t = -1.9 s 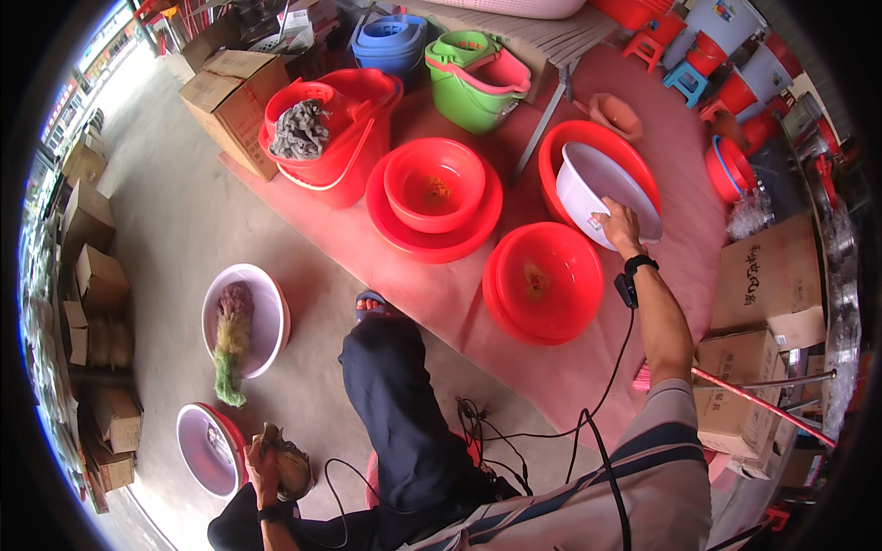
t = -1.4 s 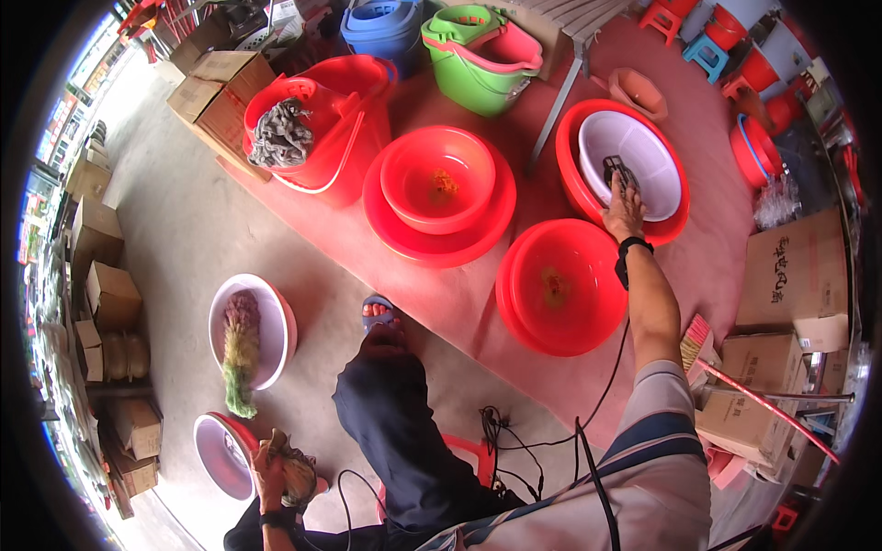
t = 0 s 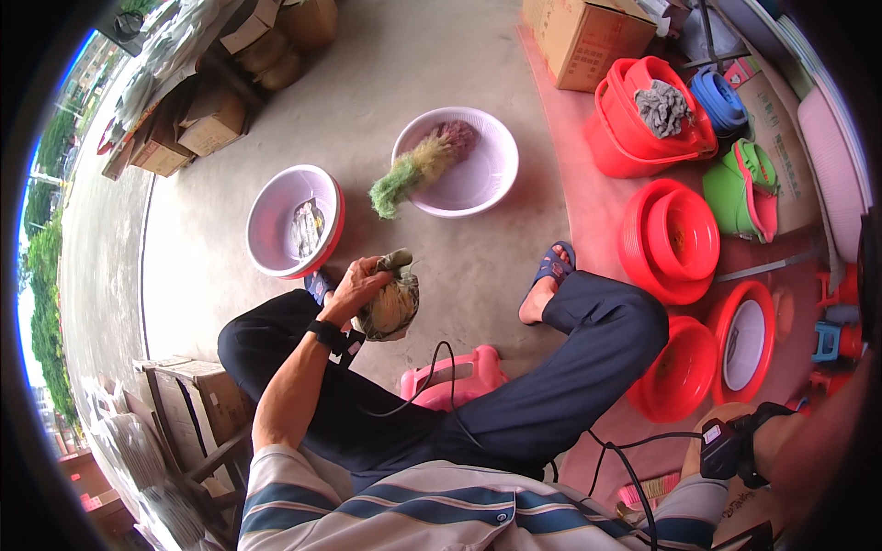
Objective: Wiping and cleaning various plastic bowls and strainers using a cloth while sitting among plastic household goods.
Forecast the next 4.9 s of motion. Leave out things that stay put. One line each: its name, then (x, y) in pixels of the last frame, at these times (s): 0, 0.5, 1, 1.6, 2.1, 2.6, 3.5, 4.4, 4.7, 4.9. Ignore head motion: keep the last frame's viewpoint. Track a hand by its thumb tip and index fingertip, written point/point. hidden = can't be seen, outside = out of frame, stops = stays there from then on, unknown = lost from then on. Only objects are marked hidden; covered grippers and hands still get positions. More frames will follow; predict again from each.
lilac plastic sieve: (294, 220) (294, 220) (294, 220) (294, 220) (294, 218) (280, 211) (399, 165) (465, 153) (435, 169) (412, 183)
yellow-green cleaning cloth: (390, 298) (396, 304) (375, 284) (349, 289) (344, 283) (307, 270) (327, 267) (402, 286) (431, 254) (474, 245)
left hand: (389, 277)/(394, 272) (396, 282)/(403, 279) (362, 258)/(364, 269) (332, 253)/(327, 250) (327, 250)/(324, 253) (298, 234)/(291, 239) (394, 233)/(383, 214) (387, 238)/(396, 251) (401, 205)/(415, 207) (466, 222)/(438, 192)

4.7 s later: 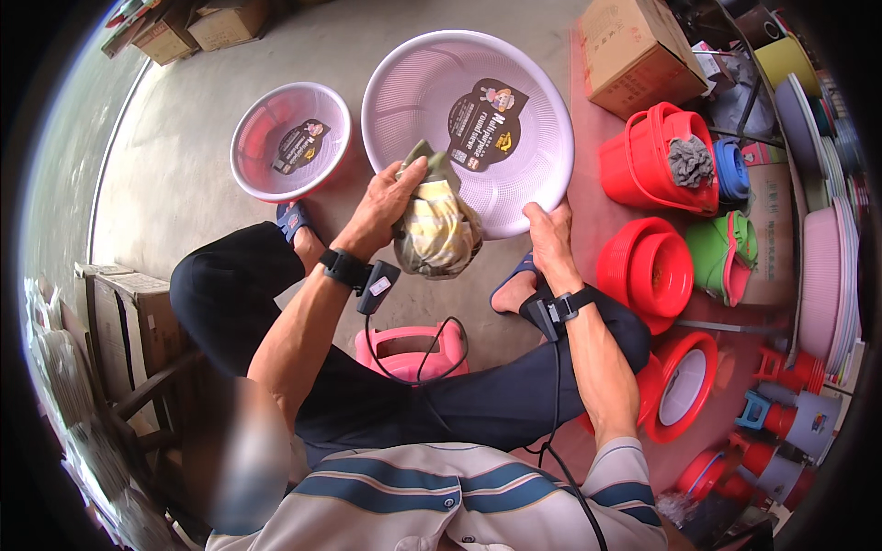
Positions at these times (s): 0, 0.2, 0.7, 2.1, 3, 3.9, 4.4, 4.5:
lilac plastic sieve: (467, 135) (444, 142) (458, 134) (479, 166) (472, 170) (451, 174) (437, 185) (443, 180)
yellow-green cleaning cloth: (436, 220) (478, 224) (487, 191) (493, 237) (477, 226) (452, 189) (477, 177) (470, 164)
left hand: (423, 161)/(432, 167) (477, 199)/(459, 159) (506, 251)/(503, 192) (486, 268)/(498, 247) (462, 253)/(476, 237) (432, 212)/(437, 182) (466, 205)/(490, 187) (451, 184)/(475, 155)
right hand: (526, 209)/(534, 184) (511, 209)/(507, 200) (515, 201)/(511, 189) (535, 221)/(534, 214) (511, 211)/(515, 208) (515, 231)/(511, 233) (506, 240)/(504, 234) (508, 235)/(506, 228)

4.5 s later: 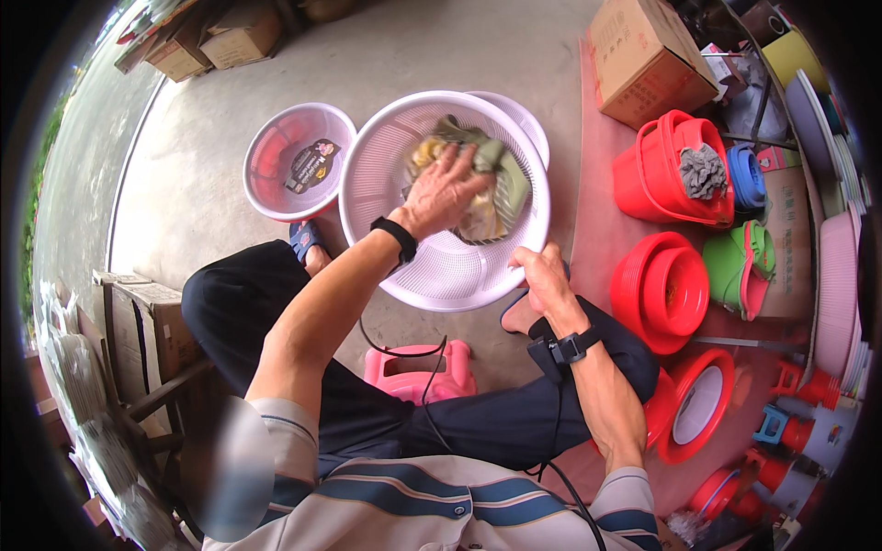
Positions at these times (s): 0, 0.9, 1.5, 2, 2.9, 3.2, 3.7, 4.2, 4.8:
lilac plastic sieve: (444, 201) (466, 186) (474, 174) (465, 189) (497, 171) (491, 170) (474, 166) (484, 186) (481, 186)
yellow-green cleaning cloth: (475, 182) (444, 273) (417, 226) (376, 153) (428, 226) (405, 190) (378, 174) (398, 211) (379, 185)
left hand: (457, 203)/(479, 173) (422, 287)/(439, 269) (447, 241)/(394, 220) (381, 180)/(356, 133) (440, 235)/(434, 223) (413, 202)/(388, 183) (386, 183)/(386, 168) (406, 222)/(393, 208) (382, 199)/(368, 178)
right hand: (513, 255)/(511, 247) (542, 244)/(550, 195) (520, 258)/(543, 218) (526, 264)/(530, 235) (514, 258)/(519, 240) (517, 260)/(517, 241) (528, 235)/(542, 216) (523, 264)/(519, 250) (528, 258)/(526, 244)

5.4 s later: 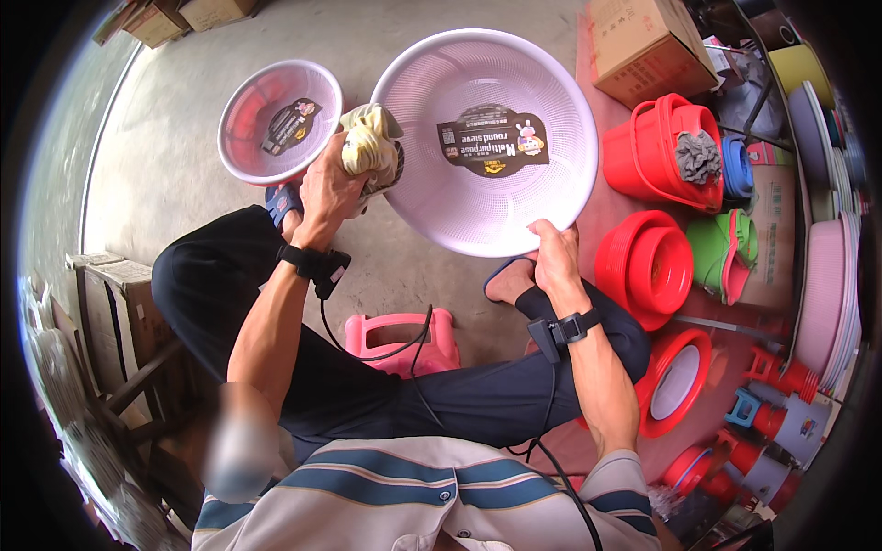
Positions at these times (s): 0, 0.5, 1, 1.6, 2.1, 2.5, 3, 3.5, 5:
lilac plastic sieve: (484, 142) (448, 148) (422, 154) (439, 156) (428, 173) (432, 177) (438, 169) (466, 126) (507, 154)
yellow-green cleaning cloth: (371, 147) (437, 198) (492, 178) (441, 205) (467, 217) (417, 142) (471, 222) (367, 165) (390, 219)
left hand: (373, 167)/(352, 141) (435, 235)/(436, 190) (498, 199)/(495, 158) (432, 251)/(447, 194) (459, 243)/(473, 225) (408, 155)/(425, 138) (448, 253)/(463, 231) (341, 164)/(364, 159) (396, 207)/(392, 189)
right hand: (531, 223)/(532, 210) (518, 207)/(522, 196) (512, 199)/(501, 192) (522, 193)/(514, 189) (507, 206)/(507, 191) (509, 224)/(507, 203) (528, 218)/(541, 170) (549, 194)/(578, 153) (604, 182)/(585, 164)

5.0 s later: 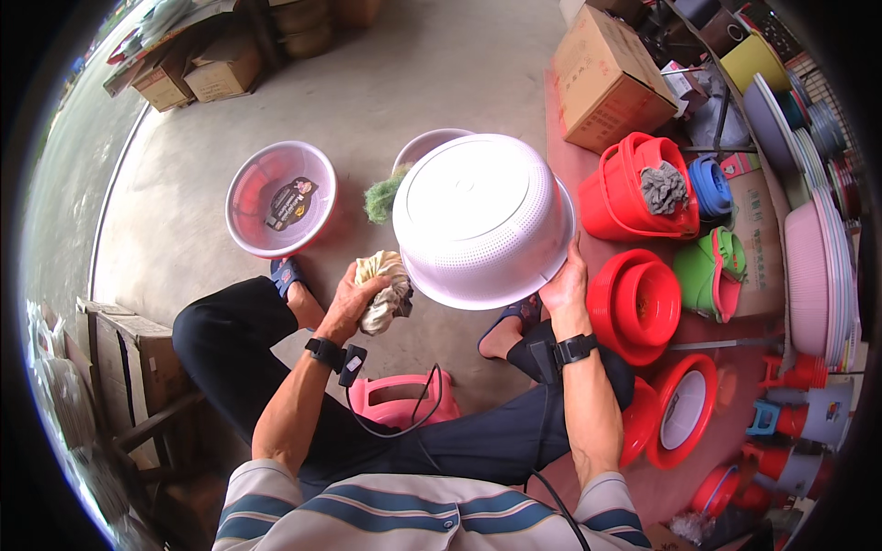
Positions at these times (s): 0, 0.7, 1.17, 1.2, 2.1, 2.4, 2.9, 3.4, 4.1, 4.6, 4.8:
lilac plastic sieve: (482, 220) (455, 251) (447, 270) (446, 269) (450, 277) (443, 284) (453, 284) (459, 282) (467, 299) (464, 302) (467, 311)
yellow-green cleaning cloth: (383, 288) (461, 242) (375, 209) (373, 206) (405, 211) (392, 217) (410, 224) (409, 222) (432, 249) (417, 265) (421, 260)
left hand: (387, 277)/(384, 261) (478, 297)/(485, 242) (375, 193)/(366, 187) (376, 192)/(370, 186) (410, 204)/(405, 191) (401, 204)/(398, 197) (419, 238)/(424, 224) (425, 240)/(436, 215) (455, 272)/(461, 243) (442, 282)/(448, 260) (456, 287)/(464, 274)
right hand: (573, 233)/(555, 219) (534, 233)/(514, 226) (508, 251)/(490, 247) (509, 249)/(491, 245) (516, 244)/(498, 241) (508, 245)/(490, 242) (501, 243)/(486, 245) (493, 241)/(474, 245) (485, 250)/(473, 250) (478, 254)/(470, 267) (484, 251)/(469, 259)

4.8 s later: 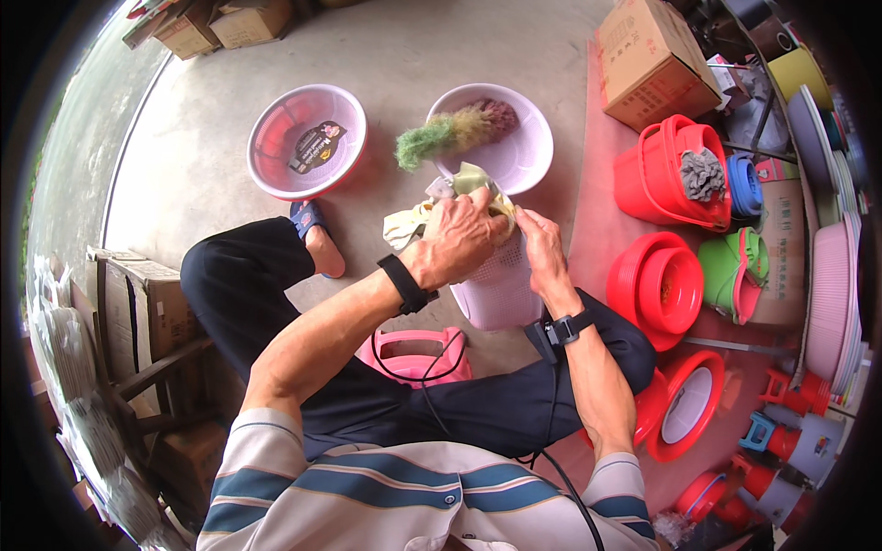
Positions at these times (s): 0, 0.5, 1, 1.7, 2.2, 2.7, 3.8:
lilac plastic sieve: (493, 269) (493, 257) (472, 265) (477, 254) (482, 253) (487, 254) (476, 254)
yellow-green cleaning cloth: (452, 211) (473, 218) (441, 193) (426, 189) (421, 205) (431, 201) (425, 191)
left hand: (486, 243)/(495, 230) (495, 258)/(504, 245) (446, 204)/(461, 186) (432, 197)/(443, 166) (442, 202)/(453, 181) (451, 206)/(448, 188) (440, 193)/(452, 173)

